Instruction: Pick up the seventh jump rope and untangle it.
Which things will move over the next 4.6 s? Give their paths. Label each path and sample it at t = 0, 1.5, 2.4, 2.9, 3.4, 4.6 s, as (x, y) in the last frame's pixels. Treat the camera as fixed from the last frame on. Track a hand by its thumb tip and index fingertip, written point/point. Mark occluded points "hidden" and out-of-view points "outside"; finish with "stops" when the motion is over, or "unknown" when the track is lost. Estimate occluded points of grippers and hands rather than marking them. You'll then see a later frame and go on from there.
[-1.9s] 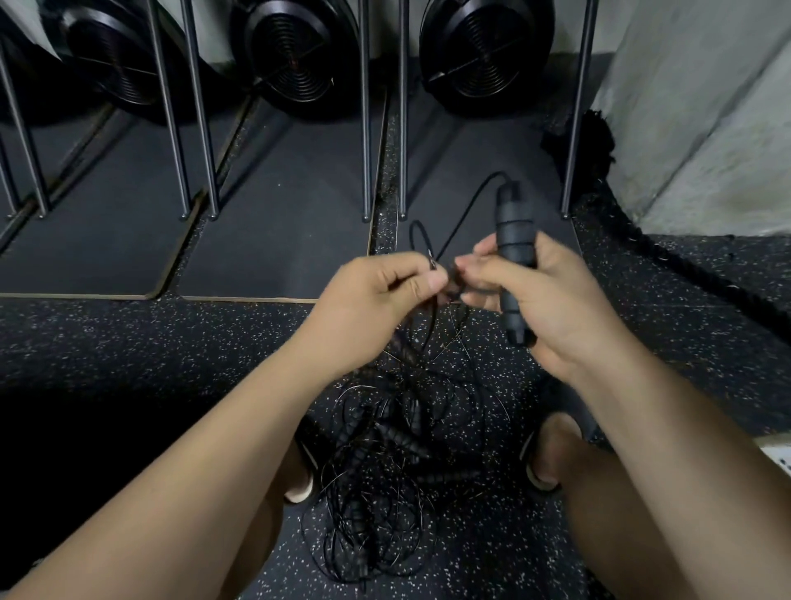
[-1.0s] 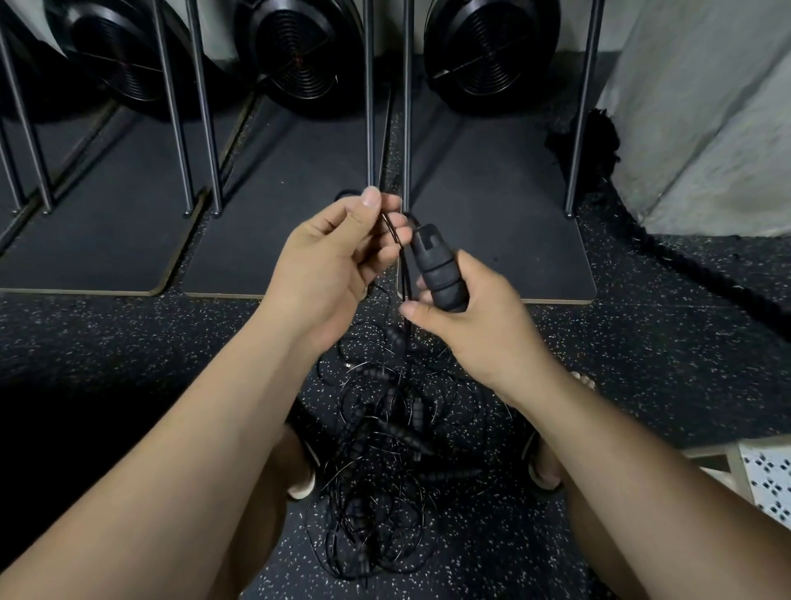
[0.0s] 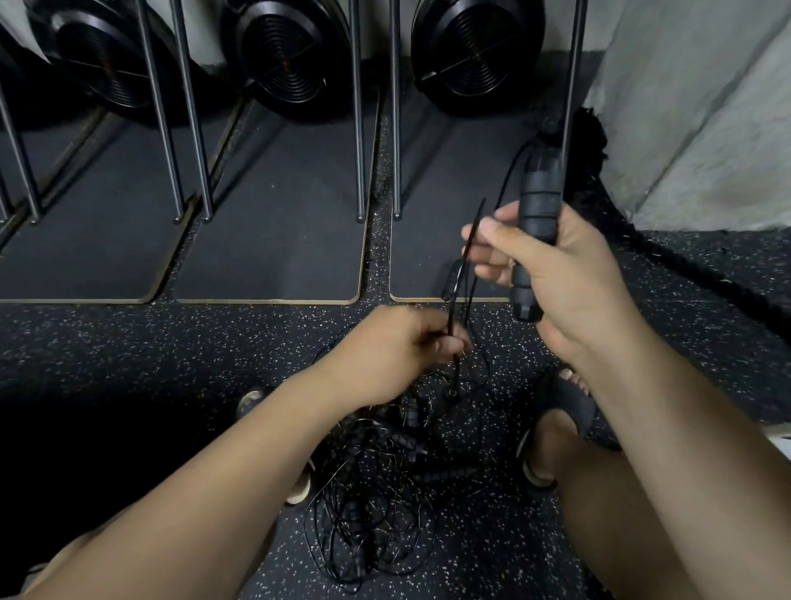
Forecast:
black jump rope with foam handles: (522, 241) (544, 254) (514, 271) (429, 275) (411, 272) (423, 218)
left hand: (455, 345)/(462, 346) (489, 389)/(482, 376) (491, 338)/(481, 324) (414, 247)/(410, 243) (399, 235)/(400, 239) (417, 264)/(416, 295)
right hand: (486, 232)/(498, 220) (502, 221)/(520, 205) (486, 239)/(499, 230) (450, 241)/(430, 243) (426, 238)/(407, 236) (408, 247)/(406, 204)

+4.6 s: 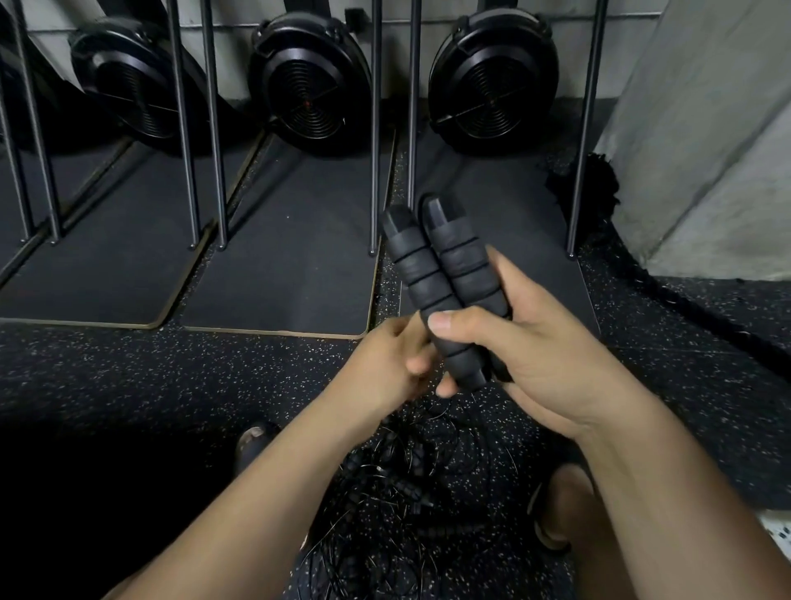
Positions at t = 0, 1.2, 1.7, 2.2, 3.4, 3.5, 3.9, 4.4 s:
black jump rope with foam handles: (447, 287) (507, 307) (459, 361) (476, 340) (455, 415) (438, 461) (487, 277) (449, 425)
left hand: (439, 330)/(436, 361) (450, 332)/(443, 361) (429, 307)/(416, 336) (455, 361)/(432, 380) (463, 355)/(434, 363) (458, 343)/(437, 348) (453, 301)/(449, 362) (462, 362)/(439, 369)
right hand: (433, 322)/(432, 275) (494, 358)/(510, 313) (492, 448)/(451, 382) (473, 389)/(492, 350) (484, 466)/(461, 401) (487, 504)/(445, 432) (480, 337)/(479, 302) (479, 475)/(460, 416)

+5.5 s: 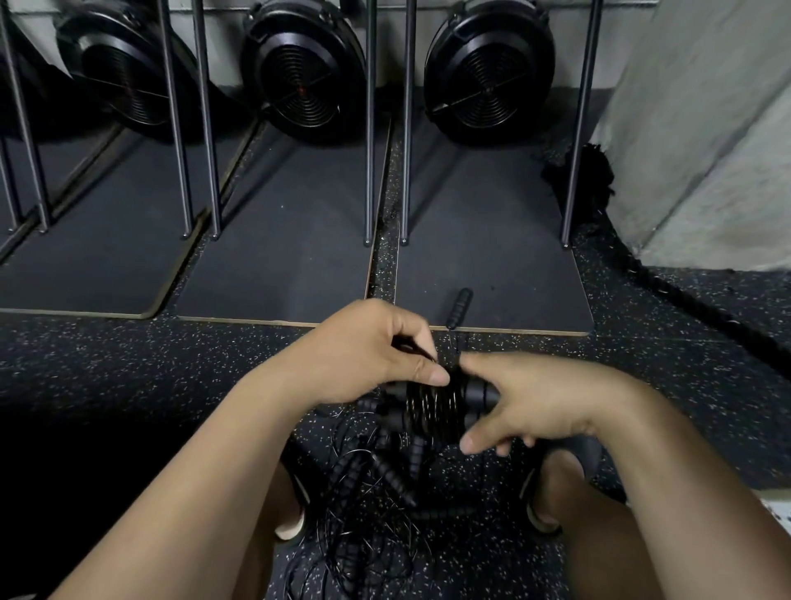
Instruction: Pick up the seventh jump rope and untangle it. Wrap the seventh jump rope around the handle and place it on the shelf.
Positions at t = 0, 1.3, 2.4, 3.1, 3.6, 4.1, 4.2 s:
black jump rope with foam handles: (435, 406) (472, 257) (456, 246) (439, 263) (450, 251) (486, 272) (513, 275)
left hand: (448, 378)/(433, 373) (432, 300)/(442, 315) (429, 329)/(440, 319) (397, 306)/(409, 298) (406, 272)/(421, 279) (425, 293)/(456, 274) (441, 284)/(457, 256)
right hand: (465, 447)/(451, 398) (463, 305)/(462, 285) (446, 285)/(472, 286) (434, 303)/(473, 309) (431, 303)/(445, 288) (468, 306)/(527, 303) (488, 319)/(551, 306)

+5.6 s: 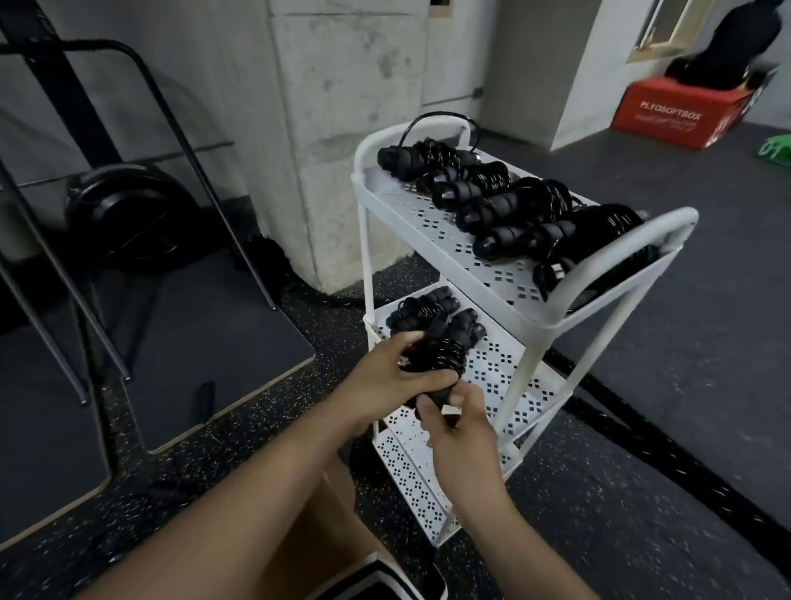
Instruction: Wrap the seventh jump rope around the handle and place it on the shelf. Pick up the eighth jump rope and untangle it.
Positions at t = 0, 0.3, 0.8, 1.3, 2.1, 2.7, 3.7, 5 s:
black jump rope with foam handles: (442, 354) (468, 350) (481, 364) (483, 358) hidden hidden hidden hidden
black jump rope with foam handles: (249, 565) (249, 565) (249, 565) (249, 565) (249, 565) (263, 535) (238, 497) (54, 412)
left hand: (458, 375)/(436, 339) (472, 373)/(453, 333) (475, 385)/(464, 350) (436, 373)/(436, 350) (199, 476)/(198, 470) (254, 568)/(253, 543) (233, 528)/(231, 527) (11, 411)/(32, 428)
right hand: (425, 398)/(441, 389) (443, 379)/(460, 369) (448, 390)/(449, 373) (423, 373)/(438, 347) (218, 452)/(218, 450) (259, 517)/(260, 505) (258, 489)/(261, 482) (57, 448)/(66, 443)

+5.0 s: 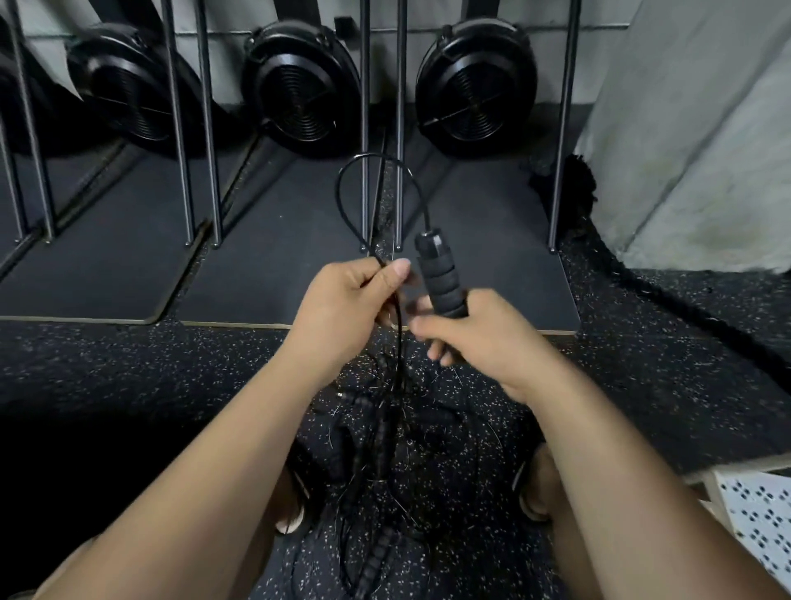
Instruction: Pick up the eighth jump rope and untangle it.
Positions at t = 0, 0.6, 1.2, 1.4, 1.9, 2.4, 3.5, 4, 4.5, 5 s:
black jump rope with foam handles: (433, 285) (470, 252) (521, 237) (458, 254) (476, 232) (512, 241) (484, 232) (522, 235) (449, 246) (539, 221)
left hand: (404, 261)/(411, 292) (405, 313)/(420, 320) (437, 316)/(438, 326) (424, 283)/(425, 297) (437, 307)/(420, 297) (401, 305)/(411, 314) (409, 295)/(428, 279) (427, 333)/(427, 338) (429, 312)/(426, 311) (422, 336)/(423, 336)
right hand: (412, 326)/(416, 322) (429, 281)/(435, 291) (473, 238)/(470, 240) (428, 278)/(433, 278) (443, 255)/(448, 260) (477, 235)/(476, 238) (449, 257)/(458, 261) (482, 223)/(486, 230) (427, 273)/(440, 284) (495, 215)/(506, 226)

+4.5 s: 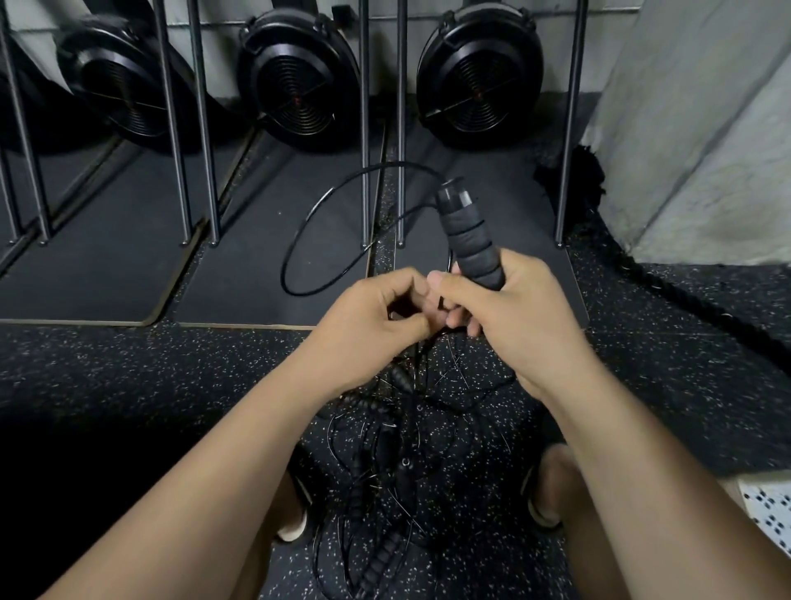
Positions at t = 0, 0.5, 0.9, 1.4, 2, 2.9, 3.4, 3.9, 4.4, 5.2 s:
black jump rope with foam handles: (463, 250) (568, 222) (495, 254) (496, 234) (549, 241) (462, 284) (498, 266) (481, 277) (471, 277) (463, 273)
left hand: (439, 321)/(435, 320) (431, 344)/(431, 345) (436, 328)/(438, 327) (432, 346)/(424, 317) (446, 343)/(414, 358) (430, 350)/(430, 342) (410, 323)/(434, 315) (404, 316)/(423, 302) (392, 296)/(421, 271) (386, 301)/(430, 263)
right hand: (436, 278)/(450, 290) (513, 214)/(526, 226) (447, 271)/(458, 271) (454, 257)/(465, 268) (499, 228)/(494, 235) (427, 303)/(433, 305) (441, 276)/(452, 281) (427, 303)/(437, 312) (435, 302)/(428, 297) (433, 299)/(440, 280)

